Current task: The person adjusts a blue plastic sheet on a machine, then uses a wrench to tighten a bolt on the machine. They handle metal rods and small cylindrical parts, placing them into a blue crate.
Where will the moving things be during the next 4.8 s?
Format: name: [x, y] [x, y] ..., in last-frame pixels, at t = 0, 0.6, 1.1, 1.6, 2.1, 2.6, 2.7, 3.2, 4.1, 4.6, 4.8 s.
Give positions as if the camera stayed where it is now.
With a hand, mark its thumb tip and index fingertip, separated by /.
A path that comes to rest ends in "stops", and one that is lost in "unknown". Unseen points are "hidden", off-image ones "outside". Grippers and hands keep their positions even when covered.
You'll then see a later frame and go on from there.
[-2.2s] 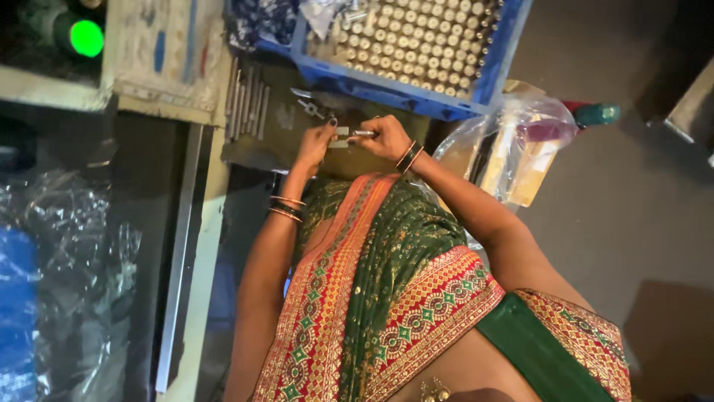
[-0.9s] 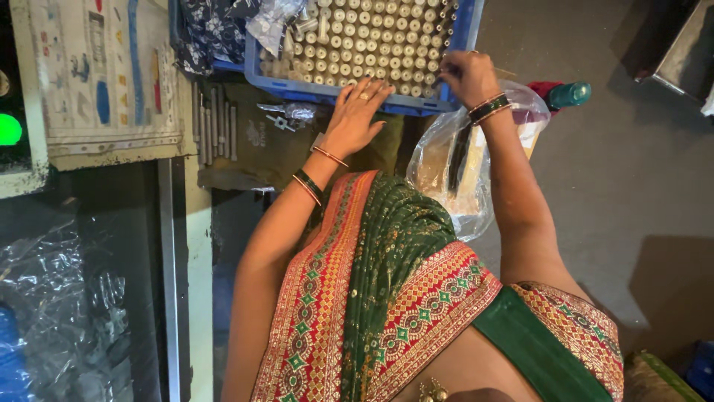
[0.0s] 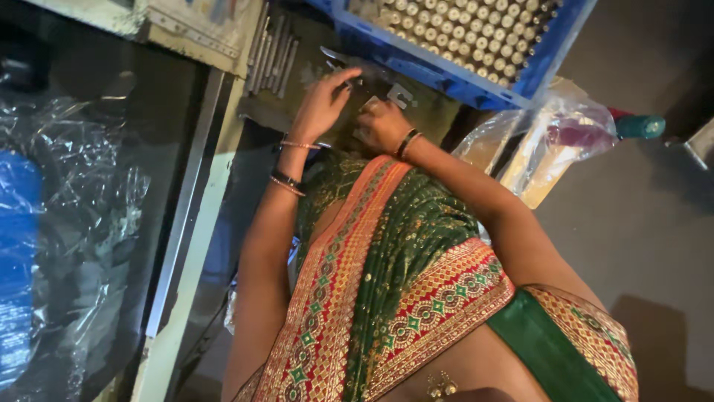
flat notched metal gauge: [371, 107] [390, 122] stops
left hand: [353, 89]/[363, 67] [325, 120]/[333, 98] [325, 115]/[332, 95] [305, 121]/[307, 99] [309, 107]/[292, 90] [346, 97]/[323, 98] [355, 96]/[323, 98] [271, 69]/[249, 98] [296, 79]/[310, 90] [325, 76]/[330, 83] [322, 76]/[327, 83]
right hand: [357, 140]/[352, 120] [368, 103]/[359, 78] [359, 84]/[360, 61] [305, 25]/[310, 12] [299, 14]/[305, 5] [337, 112]/[330, 98] [335, 115]/[330, 102] [371, 71]/[356, 56] [340, 73]/[346, 75] [337, 86]/[346, 84] [336, 83]/[346, 81]

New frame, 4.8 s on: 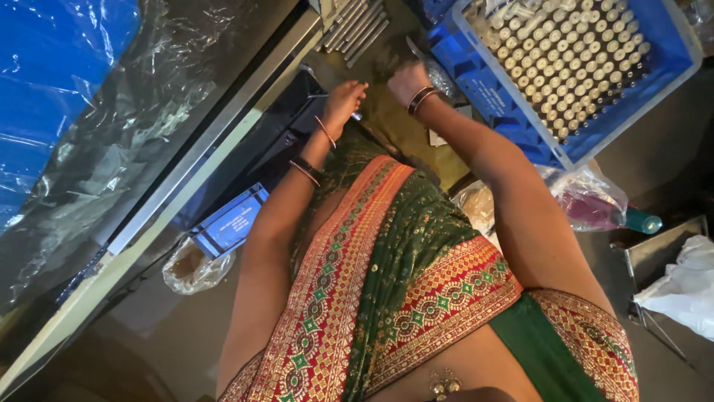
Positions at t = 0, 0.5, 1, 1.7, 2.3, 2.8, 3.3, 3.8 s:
T-handle wrench: hidden [405, 84] [389, 87] [387, 93] [385, 97] [393, 90] [411, 89] [411, 89]
left hand: [378, 67]/[378, 76] [380, 66]/[382, 71] [388, 63]/[386, 72] [377, 62]/[377, 68] [375, 60]/[377, 67] [362, 65]/[364, 60] [337, 57]/[324, 19] [341, 54]/[340, 45]
right hand: [386, 79]/[395, 82] [410, 57]/[412, 64] [403, 66]/[391, 66] [382, 70]/[388, 76] [372, 71]/[378, 75] [383, 93]/[376, 77] [373, 10]/outside [357, 2]/outside

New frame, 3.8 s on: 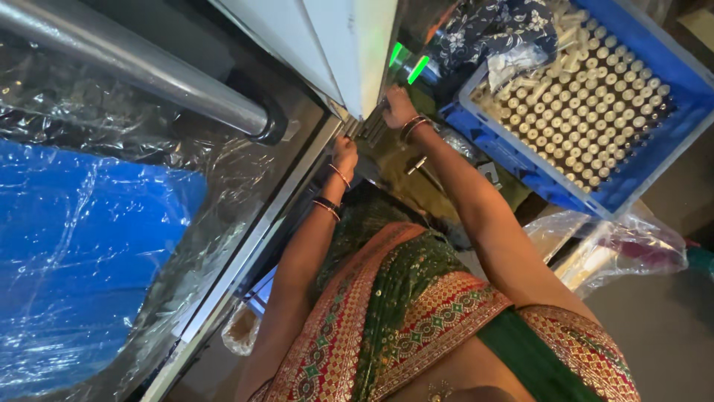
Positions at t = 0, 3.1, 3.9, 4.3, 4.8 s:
dark floral cloth: [485, 31] [428, 6] [459, 11] stops
left hand: [358, 123]/[356, 115] [372, 44]/[381, 11] [446, 125]/[459, 91] [521, 197]/[556, 178] [531, 222]/[565, 211]
right hand: [365, 87]/[358, 60] outside [461, 90]/[478, 65] [525, 165]/[571, 129] [561, 207]/[576, 200]

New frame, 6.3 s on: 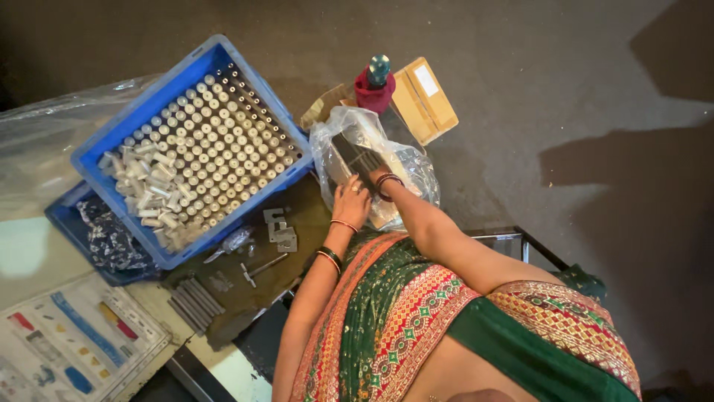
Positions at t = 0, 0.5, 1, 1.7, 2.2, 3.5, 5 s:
flat notched metal gauge: [274, 219] [274, 219] [267, 219] [262, 224] [246, 231] stops
flat notched metal gauge: [286, 240] [286, 240] [272, 240] [256, 252] [242, 262] stops
clear packet of metal rods: [359, 160] [366, 148] [370, 142] [358, 173] [304, 210] [305, 215] hidden
large clear plastic bag: [374, 165] [365, 161] [364, 161] [369, 157] [369, 157] [362, 163] [302, 237]
left hand: [376, 193]/[373, 186] [365, 200]/[374, 177] [305, 197]/[288, 181] [279, 215]/[280, 211] [311, 218]/[290, 197] [319, 226]/[286, 204] [223, 230]/[221, 219]
right hand: [357, 164]/[364, 166] [374, 146]/[372, 155] [361, 172]/[368, 159] [363, 176]/[366, 169] [304, 199]/[298, 187] [331, 134]/[341, 126] [312, 203]/[317, 191]

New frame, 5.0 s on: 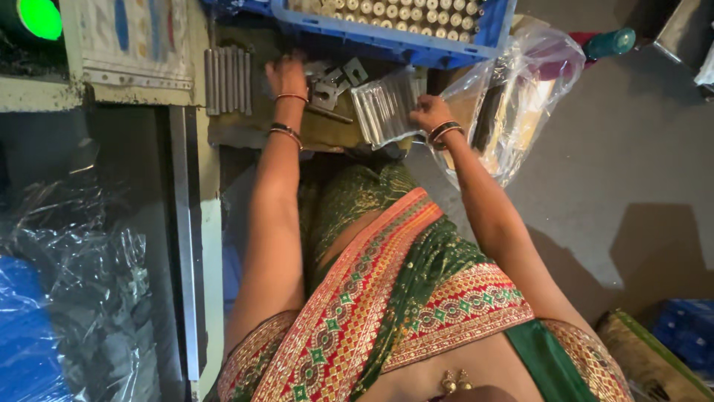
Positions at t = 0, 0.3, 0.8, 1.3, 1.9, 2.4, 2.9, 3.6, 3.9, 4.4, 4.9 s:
knife with wrapped handle: [309, 68] [367, 93] [413, 121] [399, 108] [411, 138] [409, 136] [413, 145] [408, 162] [395, 156] [341, 74] [332, 63]
clear packet of metal rods: [387, 107] [392, 108] [398, 103] [399, 101] [397, 103] [393, 103] [393, 102] [391, 98] [398, 103] [391, 106] [376, 98]
left hand: [296, 46]/[303, 33] [369, 77]/[378, 70] [393, 115]/[395, 71] [388, 121]/[391, 74] [402, 108]/[424, 98] [394, 118]/[409, 99] [401, 110]/[408, 104] [406, 128]/[405, 120] [399, 116]/[397, 111] [387, 109]/[378, 105] [374, 108]/[368, 108]
right hand: [400, 105]/[409, 99] [403, 88]/[405, 61] [403, 112]/[407, 104] [394, 117]/[395, 76] [404, 139]/[403, 105] [402, 142]/[400, 111] [399, 150]/[402, 116] [389, 152]/[381, 150] [380, 149]/[375, 151] [361, 74]/[353, 39] [372, 76]/[370, 58]

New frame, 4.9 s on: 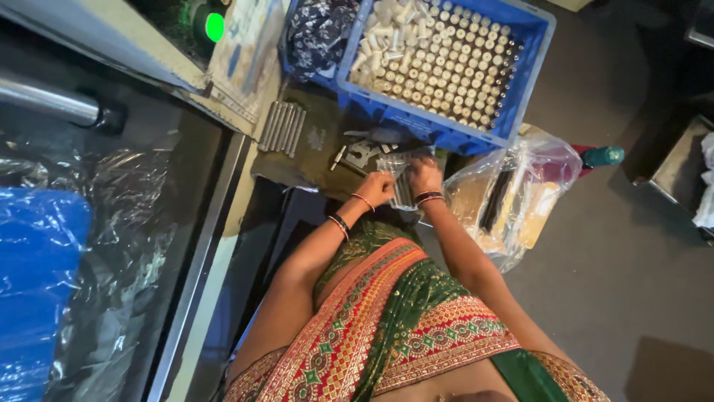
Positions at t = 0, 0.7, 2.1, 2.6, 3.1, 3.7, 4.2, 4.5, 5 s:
knife with wrapped handle: [377, 135] [377, 135] [377, 135] [377, 135] [377, 135] [377, 135] [377, 135] [372, 138] [424, 185]
clear packet of metal rods: [403, 176] [403, 179] [348, 158] [297, 130] [297, 126] [305, 108] hidden hidden hidden
left hand: [400, 185]/[395, 183] [389, 185]/[388, 183] [316, 124]/[326, 128] [294, 121]/[312, 119] [312, 112]/[321, 112] [322, 106]/[332, 103] [376, 126]/[367, 100] [389, 196]/[392, 176] [405, 192]/[413, 165]
right hand: [403, 158]/[403, 145] [403, 148]/[407, 147] [364, 143]/[358, 139] [274, 106]/[291, 99] [273, 73]/[280, 74] [289, 68]/[289, 60] unknown

